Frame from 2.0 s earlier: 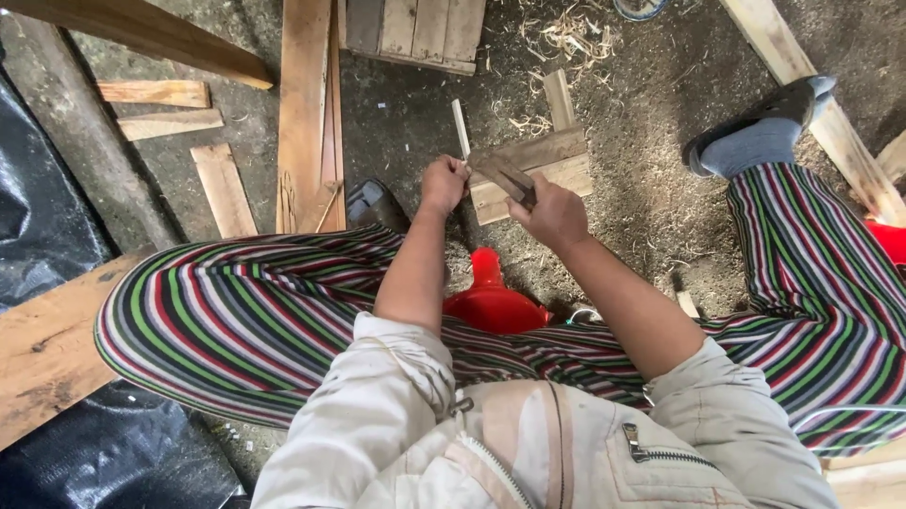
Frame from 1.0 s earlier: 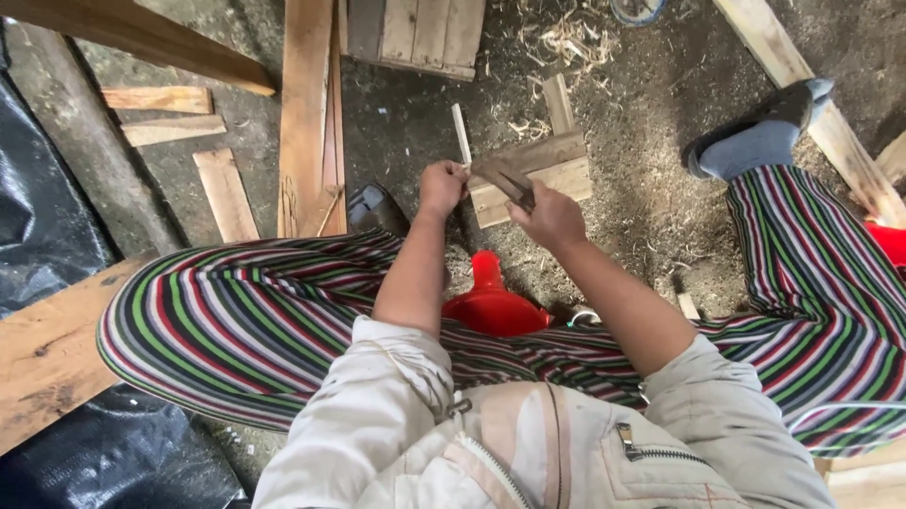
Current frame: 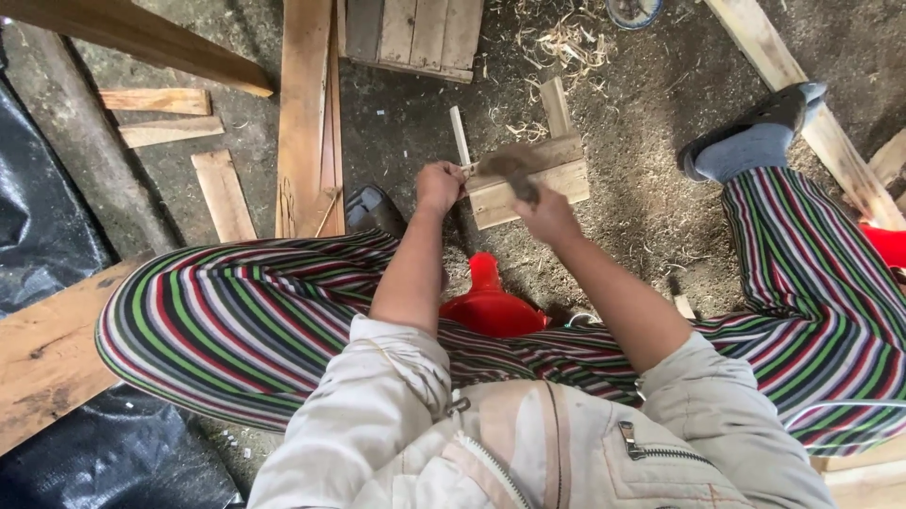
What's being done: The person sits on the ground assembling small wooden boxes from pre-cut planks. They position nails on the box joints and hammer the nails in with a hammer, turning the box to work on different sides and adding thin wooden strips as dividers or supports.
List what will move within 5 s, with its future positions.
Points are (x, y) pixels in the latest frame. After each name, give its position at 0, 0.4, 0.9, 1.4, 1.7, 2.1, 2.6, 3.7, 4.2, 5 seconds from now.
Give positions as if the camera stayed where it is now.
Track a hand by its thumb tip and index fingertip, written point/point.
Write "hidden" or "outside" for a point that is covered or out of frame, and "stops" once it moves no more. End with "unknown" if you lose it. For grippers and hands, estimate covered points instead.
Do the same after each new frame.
left hand: (458, 172)/(462, 177) (457, 175)/(460, 178) (458, 175)/(460, 177) (462, 173)/(464, 175) (461, 173)/(462, 176) (472, 148)/(462, 170) (458, 147)/(459, 164) (468, 154)/(465, 165) (460, 169)/(462, 172) (462, 166)/(466, 169)

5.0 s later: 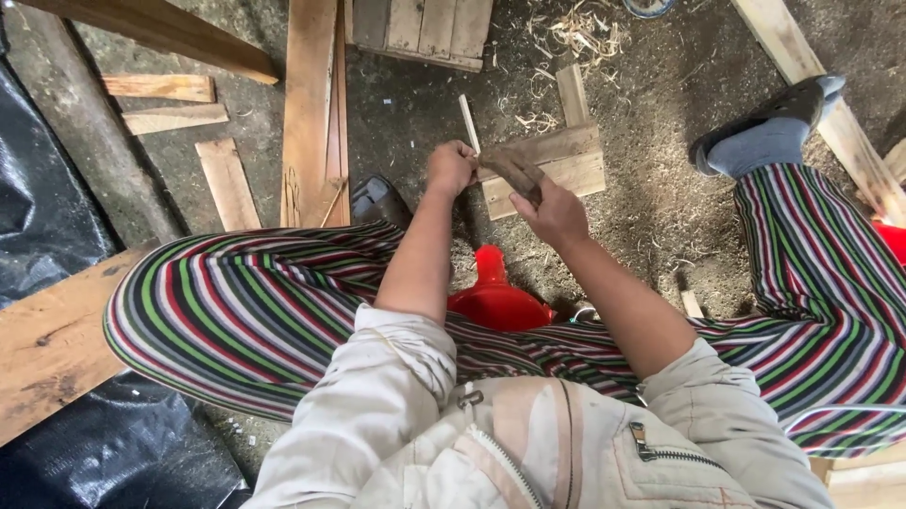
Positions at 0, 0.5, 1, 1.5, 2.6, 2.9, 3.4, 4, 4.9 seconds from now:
claw hammer with wooden handle: (515, 175) (605, 110) (599, 111) (574, 111) (499, 124) (532, 134) (616, 115) (632, 112) (653, 147)
left hand: (471, 159)/(474, 161) (474, 155)/(468, 138) (472, 156)/(466, 137) (473, 162)/(477, 157) stops
right hand: (507, 200)/(530, 196) (577, 148)/(601, 138) (571, 145)/(590, 140) (565, 131)/(579, 111) (502, 163)/(511, 147) (528, 169)/(540, 151) (586, 150)/(598, 132) (602, 139)/(624, 117) (569, 119)/(589, 96)

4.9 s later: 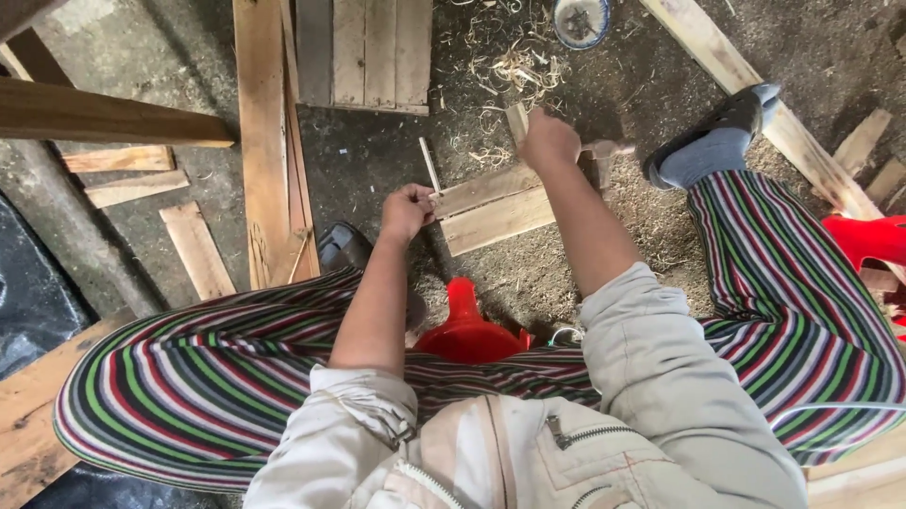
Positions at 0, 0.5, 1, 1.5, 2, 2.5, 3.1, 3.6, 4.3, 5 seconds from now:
claw hammer with wooden handle: (604, 173) (604, 173) (604, 173) (604, 173) (604, 173) (604, 173) (604, 173) (604, 173) (603, 168) (480, 205)
right hand: (520, 152)/(536, 129) (523, 147)/(533, 132) (525, 144)/(541, 130) (462, 166)/(459, 172) (432, 187)/(445, 195) (436, 188)/(446, 194) (441, 190)/(442, 193) (441, 188)/(444, 190) (591, 196)/(612, 186) (484, 230)/(500, 216)

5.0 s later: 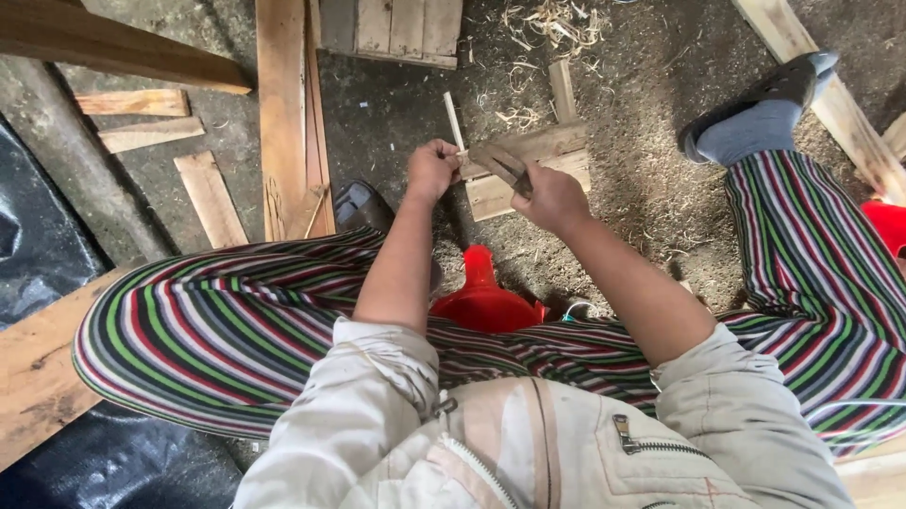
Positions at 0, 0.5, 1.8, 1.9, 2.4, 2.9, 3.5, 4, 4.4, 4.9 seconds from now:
claw hammer with wooden handle: (507, 168) (501, 169) (503, 167) (494, 172) (519, 152) (498, 176) stops
right hand: (508, 195)/(525, 182) (490, 192)/(513, 182) (493, 187)/(482, 165) (494, 207)/(514, 197) (511, 181)/(531, 179) (490, 208)/(510, 189) (489, 209)/(507, 190) (479, 197)/(485, 181) (492, 195)/(493, 185) (465, 192)/(485, 174)

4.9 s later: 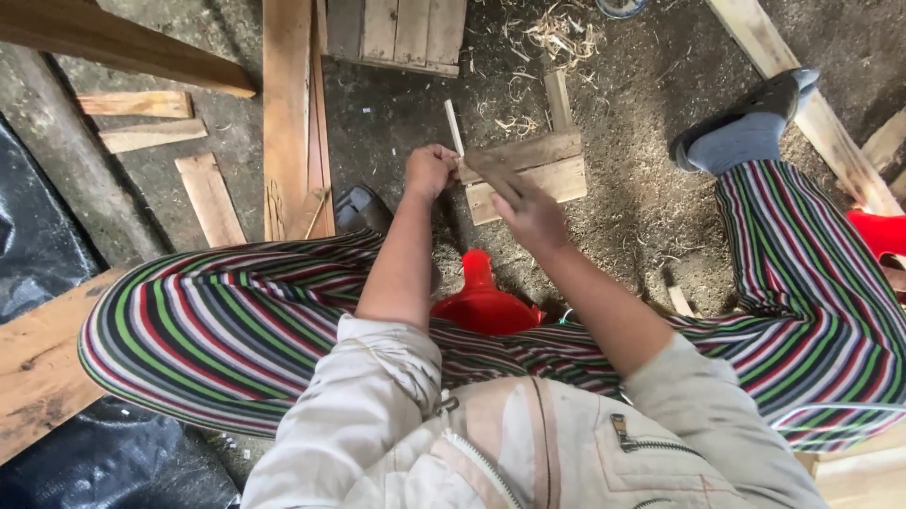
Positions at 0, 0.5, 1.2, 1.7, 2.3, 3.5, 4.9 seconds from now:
claw hammer with wooden handle: (500, 178) (494, 179) (511, 171) (507, 170) (490, 176) (617, 142) (584, 191)
partly built wooden plank box: (529, 170) (529, 171) (534, 168) (535, 168) (532, 167) (513, 159) (503, 194)
left hand: (455, 161)/(459, 162) (451, 161)/(457, 161) (443, 137)/(456, 161) (438, 129)/(458, 160) (434, 131)/(459, 164) (463, 151)/(454, 141) (489, 173)/(479, 175)
right hand: (470, 193)/(489, 176) (481, 202)/(508, 197) (488, 189)/(510, 177) (495, 187)/(507, 180) (479, 200)/(508, 196) (564, 146)/(578, 139) (571, 156)/(587, 156)

